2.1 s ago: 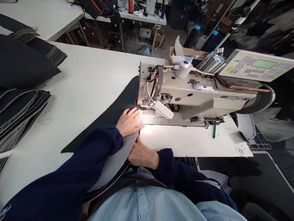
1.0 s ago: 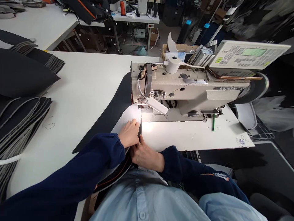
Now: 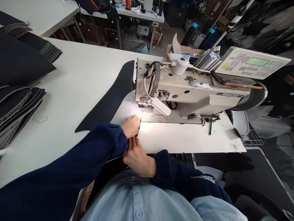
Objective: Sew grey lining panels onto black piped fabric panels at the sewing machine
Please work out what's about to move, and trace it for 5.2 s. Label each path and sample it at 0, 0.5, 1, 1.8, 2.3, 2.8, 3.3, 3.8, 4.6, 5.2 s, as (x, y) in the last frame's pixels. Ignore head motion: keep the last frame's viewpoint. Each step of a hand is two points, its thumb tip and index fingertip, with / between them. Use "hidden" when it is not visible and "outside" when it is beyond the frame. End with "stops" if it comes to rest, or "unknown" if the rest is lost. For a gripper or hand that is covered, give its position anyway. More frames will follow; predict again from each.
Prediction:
black fabric panel with orange piping: (109, 104) (110, 99) (110, 95) (107, 91) (107, 90) (103, 88) (99, 90) (99, 91) (98, 92) (96, 91)
grey lining panel: (125, 112) (125, 107) (125, 102) (125, 96) (125, 94) (123, 92) (121, 91) (120, 91) (120, 91) (118, 88)
left hand: (134, 125)/(137, 123) (134, 124)/(136, 124) (133, 124)/(134, 124) (135, 118)/(137, 120) (131, 120)/(135, 120) (136, 117)/(137, 118) (136, 117)/(139, 114) (128, 121)/(133, 120) (132, 122)/(137, 119) (134, 118)/(139, 112)
right hand: (127, 150)/(126, 142) (126, 145)/(125, 139) (129, 139)/(127, 138) (129, 133)/(128, 130) (129, 132)/(128, 130) (131, 129)/(130, 126) (135, 127)/(132, 123) (135, 124)/(135, 121) (140, 125)/(136, 122) (140, 118)/(137, 117)

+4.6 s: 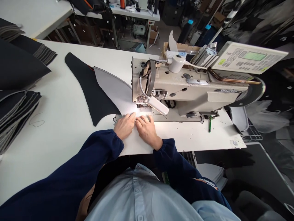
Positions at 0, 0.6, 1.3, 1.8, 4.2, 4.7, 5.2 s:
black fabric panel with orange piping: (94, 93) (92, 91) (91, 88) (88, 90) hidden hidden hidden
grey lining panel: (117, 91) (115, 88) (114, 84) (113, 87) hidden hidden hidden
left hand: (131, 122)/(136, 119) (132, 118)/(137, 112) (136, 112)/(137, 106) (136, 112)/(137, 111) outside unknown
right hand: (138, 124)/(135, 122) (139, 118)/(136, 116) stops

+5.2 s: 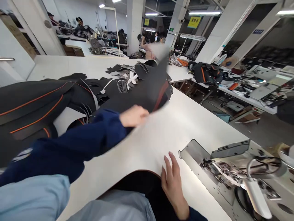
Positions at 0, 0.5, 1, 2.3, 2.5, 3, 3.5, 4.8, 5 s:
black fabric panel with orange piping: (142, 95) (159, 137) (169, 142) (174, 143) (175, 142) (182, 145) (184, 147) (191, 142) (192, 141)
grey lining panel: (134, 101) (132, 100) (143, 121) (161, 171) (162, 171) (171, 176) (174, 176) (199, 158) (200, 156)
left hand: (140, 120)/(141, 121) (135, 104)/(131, 100) (159, 117)/(157, 118) (185, 162)/(192, 160) (186, 163)/(193, 161) (196, 169)/(202, 167) (190, 178)/(196, 174) (196, 172)/(195, 171) (194, 173)/(195, 172)
right hand: (165, 170)/(163, 157) (142, 156)/(145, 145) (163, 160)/(163, 148) (156, 182)/(157, 171) (157, 181)/(158, 172) (169, 185)/(168, 177) (165, 194)/(168, 181) (176, 184)/(177, 176) (173, 184)/(174, 177)

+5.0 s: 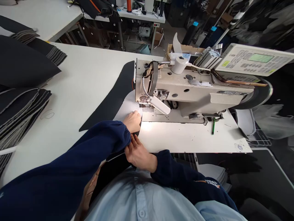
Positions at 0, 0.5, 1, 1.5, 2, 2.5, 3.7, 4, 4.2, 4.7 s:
black fabric panel with orange piping: (112, 103) (111, 99) (111, 94) (109, 90) (108, 89) (105, 90) (98, 92) stops
grey lining panel: (126, 110) (126, 106) (126, 100) (126, 96) (126, 95) (124, 92) (121, 92) (119, 91) stops
left hand: (136, 123)/(138, 120) (136, 121)/(138, 119) (136, 120)/(138, 119) (137, 115)/(139, 116) (133, 118)/(137, 119) (135, 117)/(138, 118) (133, 120)/(136, 119) (134, 120)/(138, 116) stops
right hand: (127, 150)/(126, 144) (127, 145)/(126, 138) (127, 137)/(126, 134) (125, 135)/(125, 130) (132, 128)/(131, 129) (133, 127)/(131, 128) (135, 122)/(136, 118) (140, 121)/(140, 119) (143, 120)/(142, 119) (141, 121)/(139, 120)

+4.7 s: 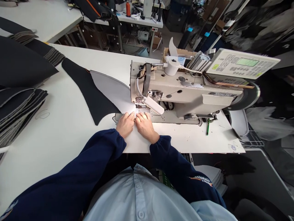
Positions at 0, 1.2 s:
black fabric panel with orange piping: (93, 94) (89, 87)
grey lining panel: (115, 92) (114, 84)
left hand: (131, 122)/(135, 117) (133, 112)/(137, 107)

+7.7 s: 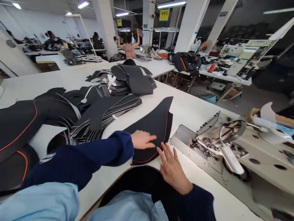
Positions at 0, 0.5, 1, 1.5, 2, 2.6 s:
black fabric panel with orange piping: (151, 128) (150, 129) (153, 127) (158, 134) (160, 133) (160, 131)
grey lining panel: (106, 107) (114, 101) (135, 151) (145, 169) (148, 167) (149, 165)
left hand: (155, 146)/(156, 138) (114, 96)/(112, 95) (145, 136)/(149, 129) (177, 151)/(181, 145) (177, 149)/(182, 147) (178, 148)/(182, 147)
right hand: (165, 162)/(158, 147) (151, 159)/(150, 142) (151, 166)/(151, 153) (152, 171)/(152, 162) (155, 171)/(154, 167) (156, 171)/(155, 167)

